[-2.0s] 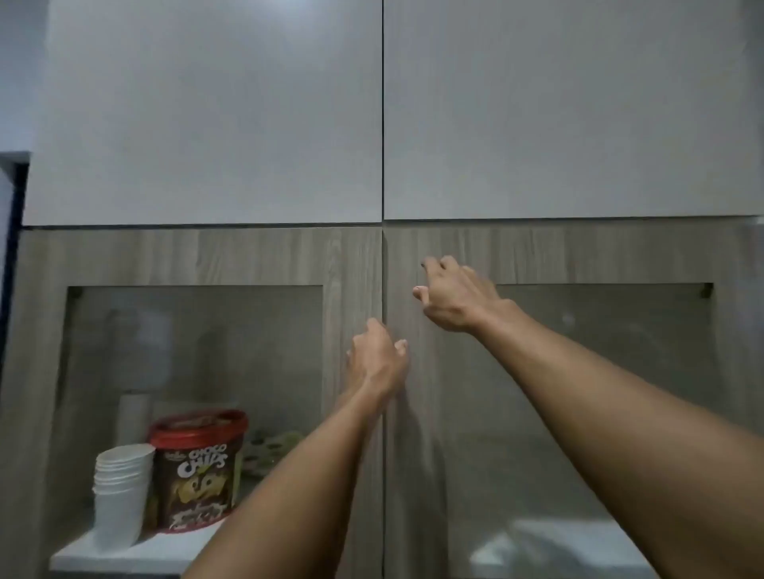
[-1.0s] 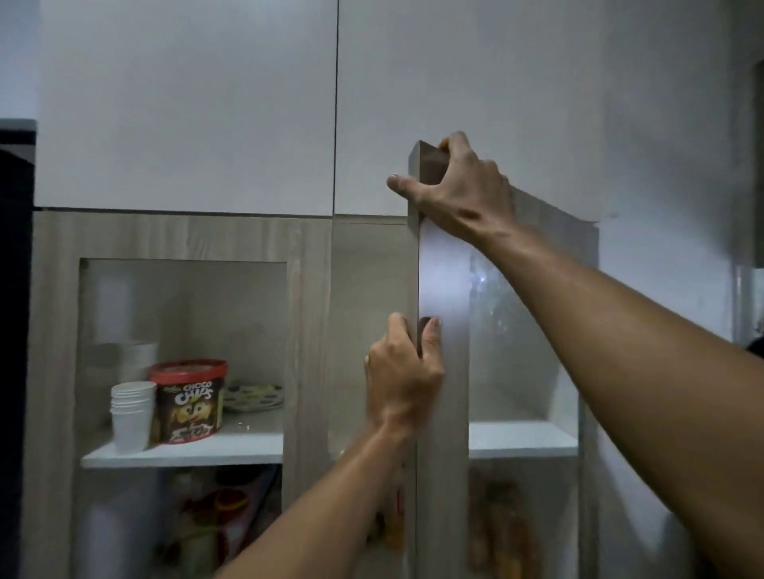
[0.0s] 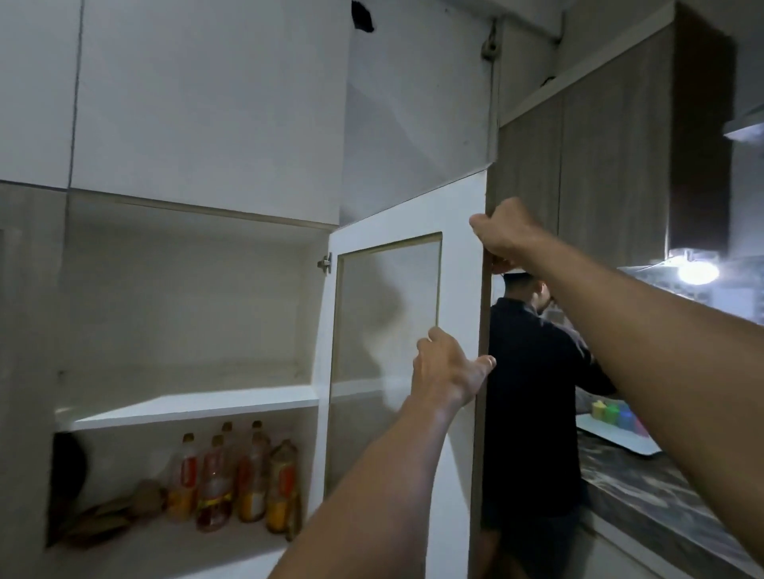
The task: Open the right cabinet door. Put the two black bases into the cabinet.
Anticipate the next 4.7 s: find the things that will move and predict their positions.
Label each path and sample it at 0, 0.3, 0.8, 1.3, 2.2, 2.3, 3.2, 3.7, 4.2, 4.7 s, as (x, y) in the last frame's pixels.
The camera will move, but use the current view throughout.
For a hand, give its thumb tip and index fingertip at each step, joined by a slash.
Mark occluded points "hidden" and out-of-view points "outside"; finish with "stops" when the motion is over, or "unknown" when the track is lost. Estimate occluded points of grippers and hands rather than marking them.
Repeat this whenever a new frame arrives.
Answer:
wood-framed glass cabinet door: (394, 388) (421, 386) (400, 394) stops
round black kettle base: hidden hidden outside outside outside outside outside outside (103, 393) (170, 383)
round black kettle base: hidden hidden outside outside outside outside outside (10, 458) (226, 385) (239, 382)
left hand: (491, 354)/(444, 334) (532, 353)/(488, 335) (358, 402)/(328, 391) outside outside outside outside outside (131, 419)/(110, 374) (192, 399)/(167, 376)
right hand: (482, 222)/(483, 239) (517, 233)/(520, 248) (375, 297)/(381, 297) outside outside outside outside outside/(20, 440) (195, 408)/(235, 374) (219, 399)/(248, 380)

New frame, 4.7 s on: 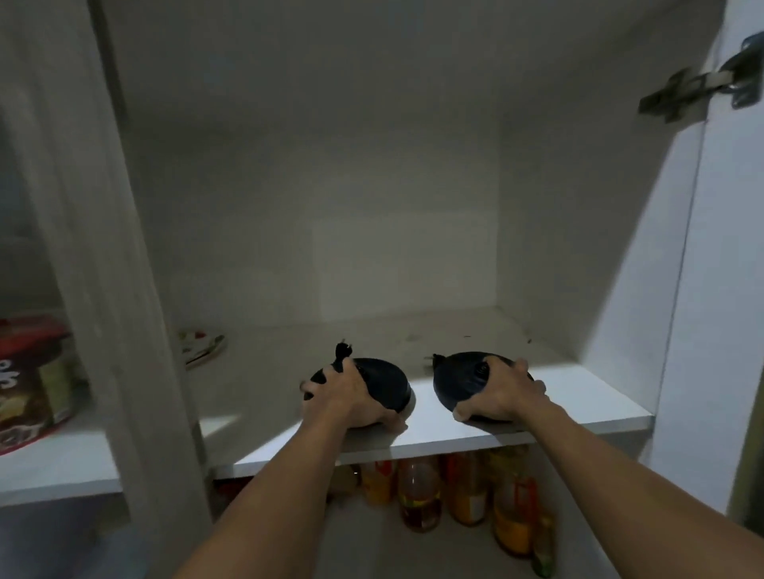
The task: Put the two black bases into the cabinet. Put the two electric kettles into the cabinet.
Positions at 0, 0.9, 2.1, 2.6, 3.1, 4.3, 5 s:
round black kettle base: (364, 386) (387, 390) stops
left hand: (410, 422)/(352, 365) (313, 478)/(243, 440) unknown
right hand: (456, 419)/(483, 369) (364, 437)/(389, 405) unknown

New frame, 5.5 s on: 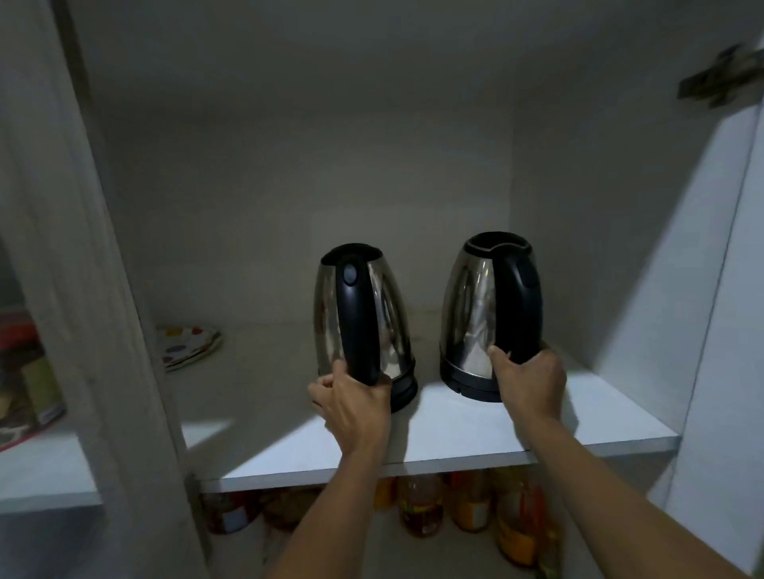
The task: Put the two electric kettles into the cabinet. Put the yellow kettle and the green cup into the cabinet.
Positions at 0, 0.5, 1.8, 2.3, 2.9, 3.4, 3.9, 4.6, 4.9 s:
round black kettle base: (396, 396) (400, 355) hidden hidden hidden hidden hidden hidden hidden
round black kettle base: (475, 387) (453, 356) hidden hidden hidden hidden hidden hidden hidden
steel electric kettle with black handle: (362, 325) (378, 301) (386, 283) stops
steel electric kettle with black handle: (491, 314) (467, 297) hidden hidden hidden hidden hidden (455, 282) (455, 282)
yellow plastic pitcher: hidden hidden hidden hidden hidden hidden hidden (435, 382) (352, 344)
translucent cup with green lid: hidden hidden hidden hidden hidden hidden hidden (257, 392) (238, 330)
left hand: (381, 376)/(355, 367) (390, 339)/(375, 335) outside unknown
right hand: (488, 349)/(508, 356) (451, 334)/(477, 335) outside/(132, 553) unknown

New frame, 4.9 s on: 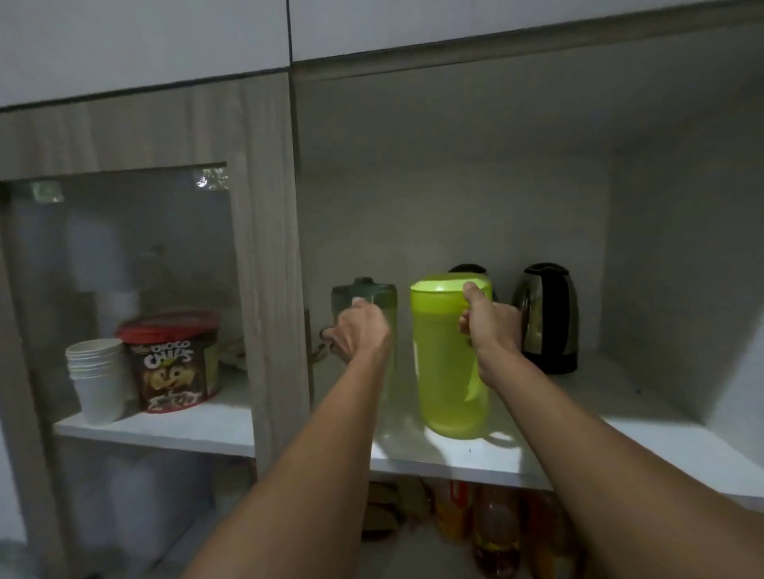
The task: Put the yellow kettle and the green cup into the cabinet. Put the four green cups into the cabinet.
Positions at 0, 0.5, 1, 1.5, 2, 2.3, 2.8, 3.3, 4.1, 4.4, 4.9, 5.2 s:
yellow plastic pitcher: (452, 353) (416, 318) (413, 312) (416, 305) stops
translucent cup with green lid: (364, 334) (352, 321) (358, 318) stops
left hand: (352, 303)/(354, 322) (355, 309)/(350, 322) (358, 301)/(354, 318) (379, 329)/(375, 348) (154, 413)/(150, 441) unknown
right hand: (465, 282)/(455, 314) (420, 272)/(416, 294) (417, 271)/(424, 289) (433, 328)/(441, 336) (285, 401)/(289, 409) outside unknown

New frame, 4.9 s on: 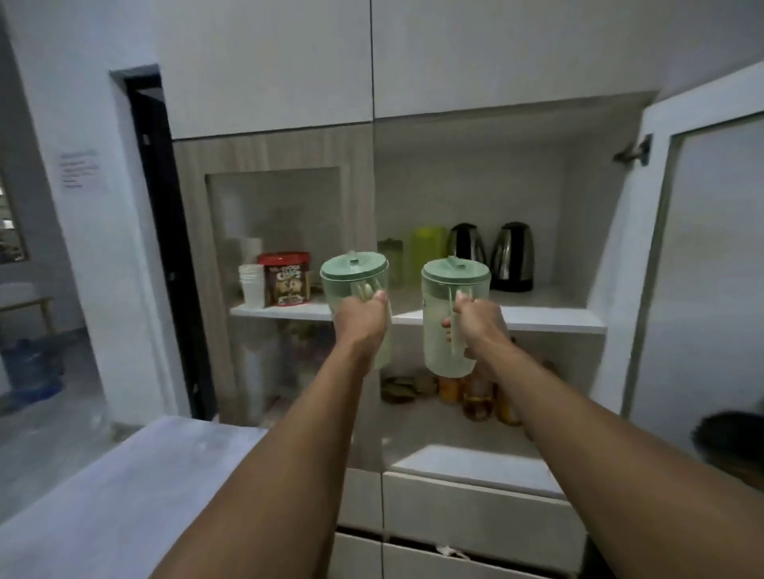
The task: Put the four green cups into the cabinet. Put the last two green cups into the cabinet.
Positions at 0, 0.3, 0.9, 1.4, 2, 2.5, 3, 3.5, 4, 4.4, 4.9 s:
translucent cup with green lid: (356, 307) (411, 272) (390, 267) (379, 263) stops
translucent cup with green lid: (454, 316) (483, 280) (429, 271) (412, 264) stops
translucent cup with green lid: outside outside outside outside outside outside outside outside outside outside (315, 305)
translucent cup with green lid: outside outside outside outside outside outside outside outside outside (85, 436) (404, 321)
left hand: (383, 290)/(382, 302) (429, 259)/(427, 270) (402, 261)/(407, 265) (388, 258)/(387, 261) (407, 265)/(403, 276) (319, 304)/(309, 318) outside outside outside outside (324, 273)/(338, 296)
right hand: (460, 289)/(448, 306) (490, 259)/(482, 272) (432, 259)/(426, 268) (417, 248)/(413, 262) (439, 263)/(437, 275) (357, 292)/(352, 310) (38, 451)/(43, 481) outside outside (45, 416)/(57, 436) (399, 299)/(410, 312)

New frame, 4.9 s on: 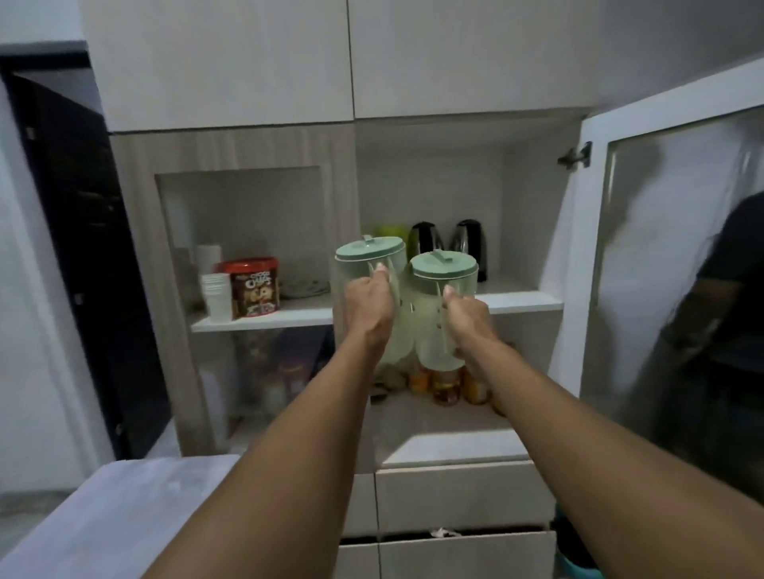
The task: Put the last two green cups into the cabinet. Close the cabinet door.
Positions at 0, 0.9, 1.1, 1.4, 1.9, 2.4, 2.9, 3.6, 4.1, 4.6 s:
translucent cup with green lid: (374, 298) (459, 261) (460, 258) (459, 256) (459, 253) (455, 252) (455, 252) hidden hidden hidden
translucent cup with green lid: (444, 308) (503, 262) (500, 256) (498, 251) (503, 249) (491, 245) (491, 245) hidden hidden hidden
left hand: (381, 265)/(399, 287) (464, 245)/(471, 256) (463, 248)/(465, 257) unknown
right hand: (447, 286)/(447, 300) (507, 247)/(507, 261) (507, 249)/(500, 257) (502, 248)/(496, 253) (504, 243)/(502, 252) (506, 246)/(512, 262) (530, 246)/(530, 260) (685, 277)/(692, 301) outside outside

